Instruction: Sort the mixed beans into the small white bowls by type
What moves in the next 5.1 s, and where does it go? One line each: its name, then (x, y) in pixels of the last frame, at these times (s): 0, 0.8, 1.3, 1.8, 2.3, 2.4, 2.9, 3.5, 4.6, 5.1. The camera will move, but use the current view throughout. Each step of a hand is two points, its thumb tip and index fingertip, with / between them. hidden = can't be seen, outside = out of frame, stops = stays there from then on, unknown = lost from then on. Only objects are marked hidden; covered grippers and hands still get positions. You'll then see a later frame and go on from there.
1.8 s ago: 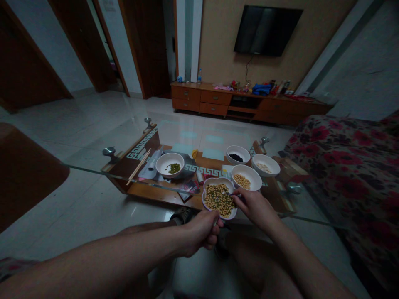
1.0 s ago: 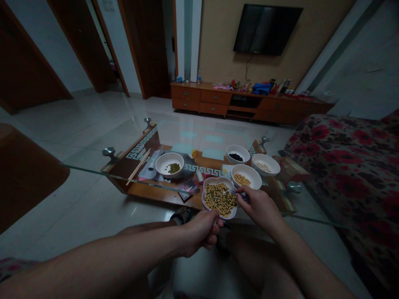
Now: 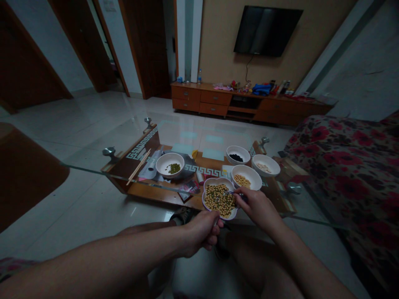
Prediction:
small metal spoon: (231, 193) (231, 195) (231, 194) (231, 195) (231, 195) (231, 195) (230, 194) (245, 181) (234, 199) (234, 199)
right hand: (237, 196)/(234, 195) (236, 196)/(234, 196) (236, 196)/(234, 196) (236, 197)/(234, 197) (236, 197)/(234, 197) (236, 197)/(234, 197) (235, 197)/(233, 197) (249, 186)/(249, 184) (239, 202)/(238, 203) (239, 202)/(238, 203)

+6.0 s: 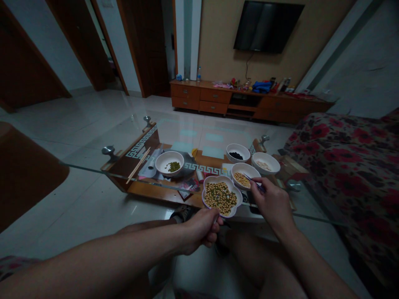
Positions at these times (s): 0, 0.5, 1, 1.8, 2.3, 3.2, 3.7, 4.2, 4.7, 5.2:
small metal spoon: (249, 179) (234, 189) (231, 191) (246, 179) (233, 189) (231, 189) (240, 179) (236, 188) (233, 191) (233, 191)
right hand: (252, 183)/(251, 181) (238, 193)/(236, 192) (236, 192)/(234, 192) (249, 183)/(249, 182) (237, 192)/(236, 191) (235, 191)/(234, 192) (244, 186)/(241, 183) (241, 191)/(240, 190) (238, 193)/(236, 193) (237, 194)/(236, 194)

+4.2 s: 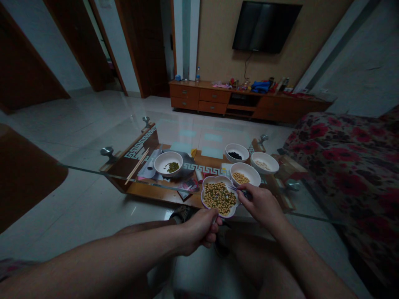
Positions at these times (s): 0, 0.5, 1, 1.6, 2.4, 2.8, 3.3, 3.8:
small metal spoon: (234, 188) (232, 191) (232, 191) (232, 191) (234, 195) (233, 194) (241, 180) (237, 194)
right hand: (240, 191)/(238, 190) (237, 193)/(235, 193) (236, 194)/(235, 194) (237, 194)/(236, 194) (239, 197)/(237, 197) (238, 196)/(237, 197) (246, 186)/(244, 184) (243, 196)/(242, 196)

